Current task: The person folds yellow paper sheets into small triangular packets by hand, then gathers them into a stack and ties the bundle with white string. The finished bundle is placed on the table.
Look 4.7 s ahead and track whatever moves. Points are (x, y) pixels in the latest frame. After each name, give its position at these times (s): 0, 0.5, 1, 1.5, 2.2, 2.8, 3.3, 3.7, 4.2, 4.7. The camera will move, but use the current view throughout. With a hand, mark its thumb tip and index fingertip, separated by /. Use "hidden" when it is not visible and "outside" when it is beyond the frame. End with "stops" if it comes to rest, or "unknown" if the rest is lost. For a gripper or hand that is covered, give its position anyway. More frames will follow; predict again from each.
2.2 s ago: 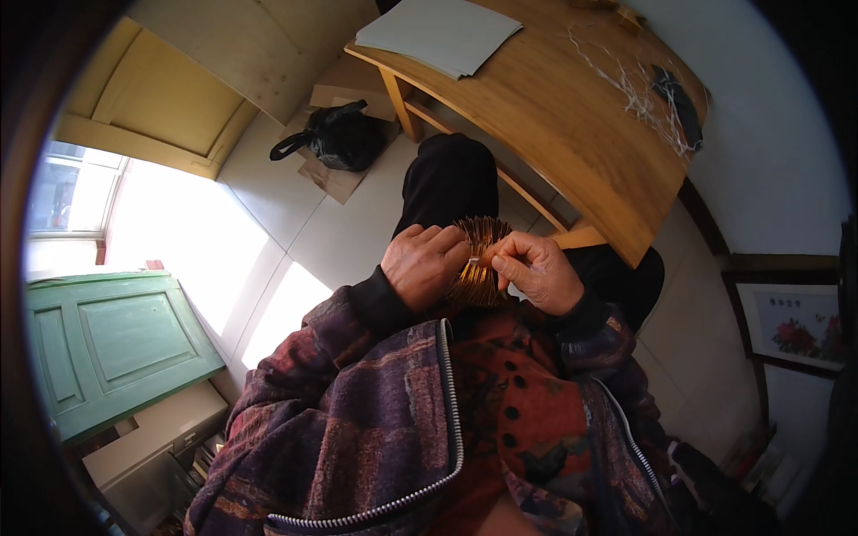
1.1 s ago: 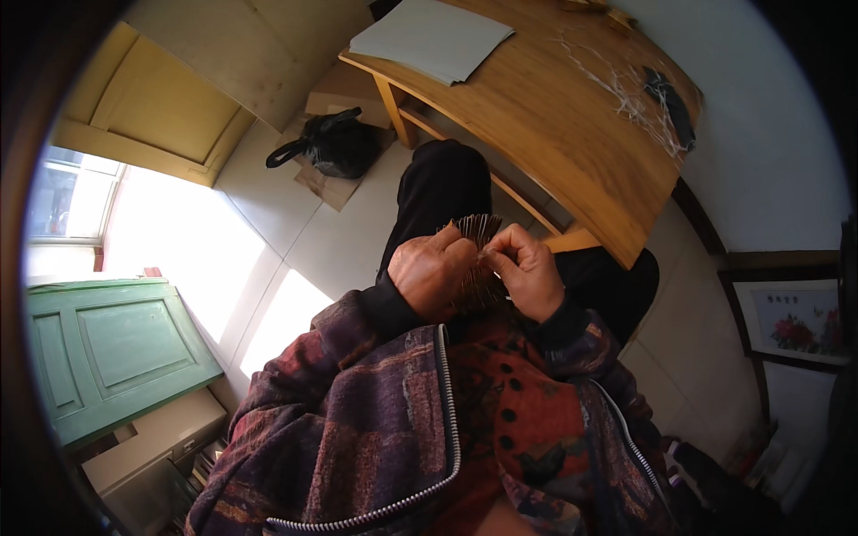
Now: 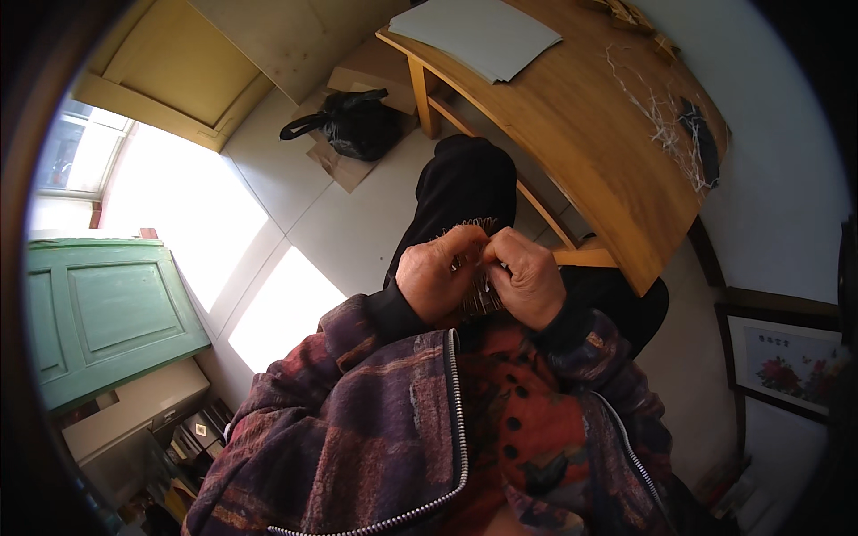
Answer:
bundle of folded yellow paper packets: (480, 272) (469, 269) (463, 271) (458, 275) (476, 270) (413, 182) (511, 85) (576, 26) (593, 21) (593, 21)
left hand: (474, 263)/(479, 237) (469, 260)/(474, 229) (464, 259)/(473, 253) (460, 265)/(465, 258) (448, 275)/(453, 261) (401, 221)/(420, 181) (490, 91)/(497, 94) (556, 17)/(556, 25) (525, 20)/(523, 14) (412, 31)/(386, 11)
right hand: (489, 263)/(490, 258) (483, 261)/(484, 258) (482, 273)/(483, 270) (478, 279)/(483, 279) (487, 278)/(489, 256) (459, 184)/(434, 160) (614, 213)/(616, 203) (614, 220)/(619, 210) (617, 220)/(621, 212) (602, 159)/(605, 143)

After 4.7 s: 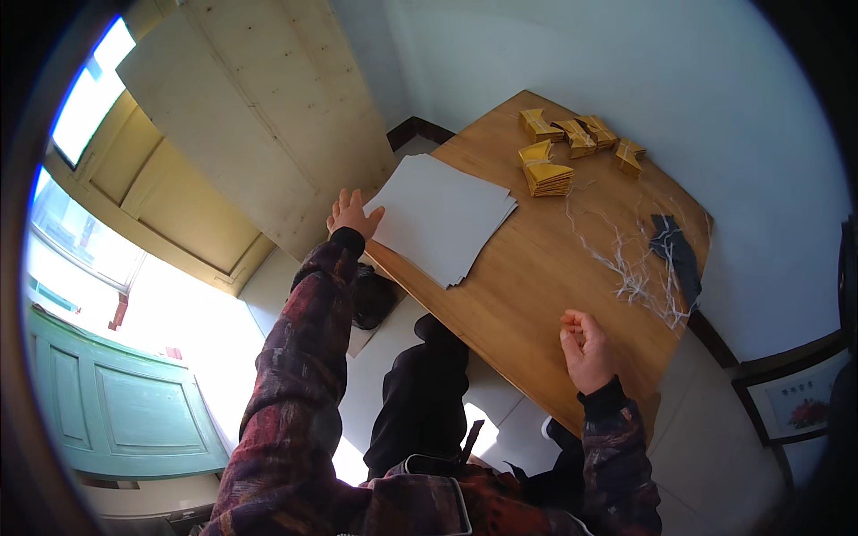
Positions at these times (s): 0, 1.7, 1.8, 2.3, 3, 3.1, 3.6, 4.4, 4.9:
stack of white paper sheets: (438, 217) (476, 243) (503, 260) (527, 277) (530, 278) (535, 276) (578, 271) stops
tangle of white strings: (635, 272) (635, 272) (635, 272) (637, 257) (651, 213) stops
left hand: (382, 213)/(357, 191) (423, 226)/(411, 210) (450, 238)/(439, 219) (476, 254)/(466, 233) (479, 254)/(468, 232) (481, 253)/(470, 232) (532, 255)/(519, 236) unknown
right hand: (563, 335)/(565, 316) (496, 309)/(524, 274) (525, 331)/(552, 296) (637, 280)/(643, 271) (604, 294)/(624, 272) (571, 325)/(598, 297) unknown

